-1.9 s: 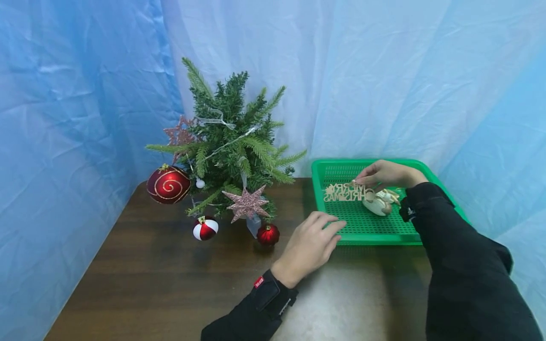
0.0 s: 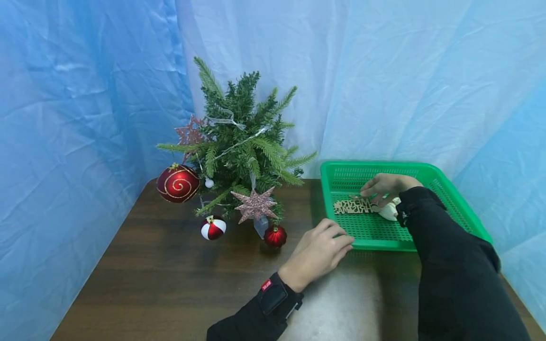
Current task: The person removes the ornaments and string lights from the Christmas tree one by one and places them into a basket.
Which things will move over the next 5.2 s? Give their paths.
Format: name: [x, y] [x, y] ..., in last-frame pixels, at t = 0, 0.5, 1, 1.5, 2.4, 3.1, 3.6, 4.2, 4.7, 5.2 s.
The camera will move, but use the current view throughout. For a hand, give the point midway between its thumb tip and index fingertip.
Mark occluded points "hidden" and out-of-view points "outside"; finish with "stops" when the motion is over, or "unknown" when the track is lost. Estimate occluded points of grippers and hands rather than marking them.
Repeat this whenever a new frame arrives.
left hand: [350, 243] [349, 241] [338, 234] [273, 219] [230, 199] [233, 198] stops
right hand: [359, 194] [359, 188] [341, 179] [317, 188] [267, 178] [255, 172] [252, 173] [253, 177] stops

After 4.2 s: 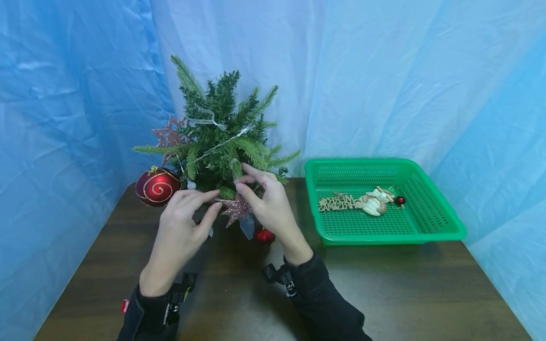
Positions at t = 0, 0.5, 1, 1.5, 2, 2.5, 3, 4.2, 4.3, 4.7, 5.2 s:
left hand: [218, 200] [219, 198] [221, 199] [218, 196] [214, 193] [210, 191] [208, 192] [215, 199] [216, 201] [221, 204] [223, 206]
right hand: [236, 177] [236, 175] [236, 179] [238, 177] [241, 176] [240, 177] [238, 182] [243, 194] [243, 194] [244, 199] [243, 206]

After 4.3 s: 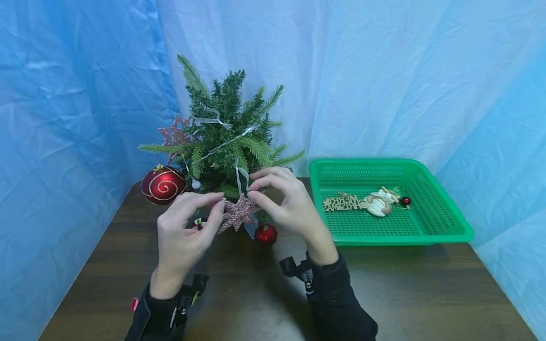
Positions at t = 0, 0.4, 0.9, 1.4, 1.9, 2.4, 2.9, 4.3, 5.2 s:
pink glitter starburst ornament: [239, 212] [240, 217] [243, 216] [241, 217] [245, 221] [282, 239] hidden [359, 222] [352, 223]
left hand: [220, 200] [225, 203] [228, 205] [228, 205] [233, 207] [247, 213] [277, 226] [335, 243] [332, 242]
right hand: [248, 194] [249, 198] [248, 205] [248, 211] [253, 212] [280, 216] [319, 198] [342, 208] [336, 210]

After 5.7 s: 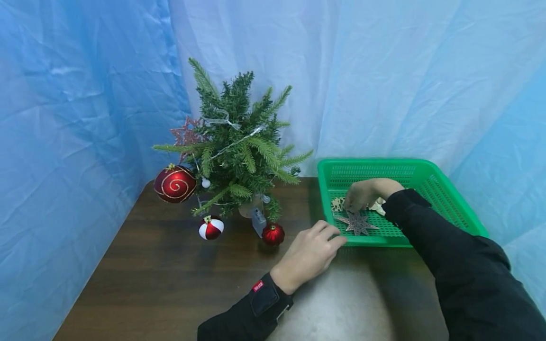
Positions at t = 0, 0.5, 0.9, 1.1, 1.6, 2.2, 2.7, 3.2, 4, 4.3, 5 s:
left hand: [340, 242] [340, 242] [334, 236] [324, 233] [280, 216] [269, 222] [268, 223] [268, 228] [269, 236] stops
right hand: [344, 209] [343, 209] [337, 199] [336, 195] [327, 194] [307, 195] [291, 207] [277, 217] [273, 221] [273, 222] [272, 226]

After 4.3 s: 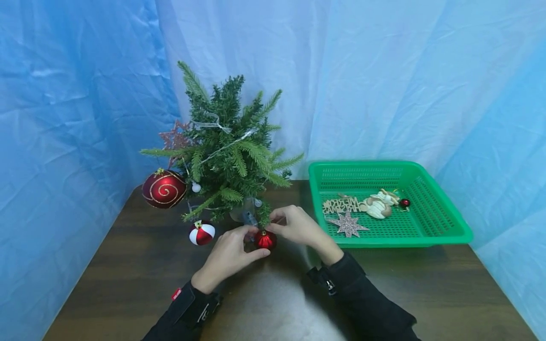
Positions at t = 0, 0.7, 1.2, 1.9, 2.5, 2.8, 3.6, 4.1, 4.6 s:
ribbed red ball ornament: [265, 240] [265, 238] [264, 236] [264, 234] [262, 231] [263, 233] [266, 235] [271, 235] [281, 231]
left hand: [261, 241] [262, 237] [264, 233] [262, 232] [260, 230] [261, 231] [264, 233] [267, 234] [271, 233]
right hand: [265, 225] [264, 229] [266, 225] [265, 228] [267, 221] [269, 223] [276, 215] [278, 212] [284, 207]

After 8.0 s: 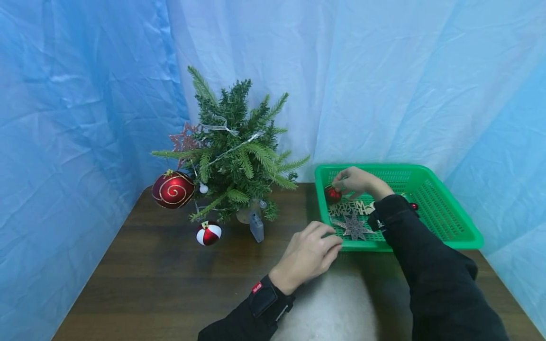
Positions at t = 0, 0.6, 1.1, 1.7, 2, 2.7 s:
left hand: [338, 244] [338, 241] [316, 226] [247, 217] [207, 207] [181, 206]
right hand: [330, 185] [330, 184] [327, 174] [310, 189] [300, 195] [270, 218]

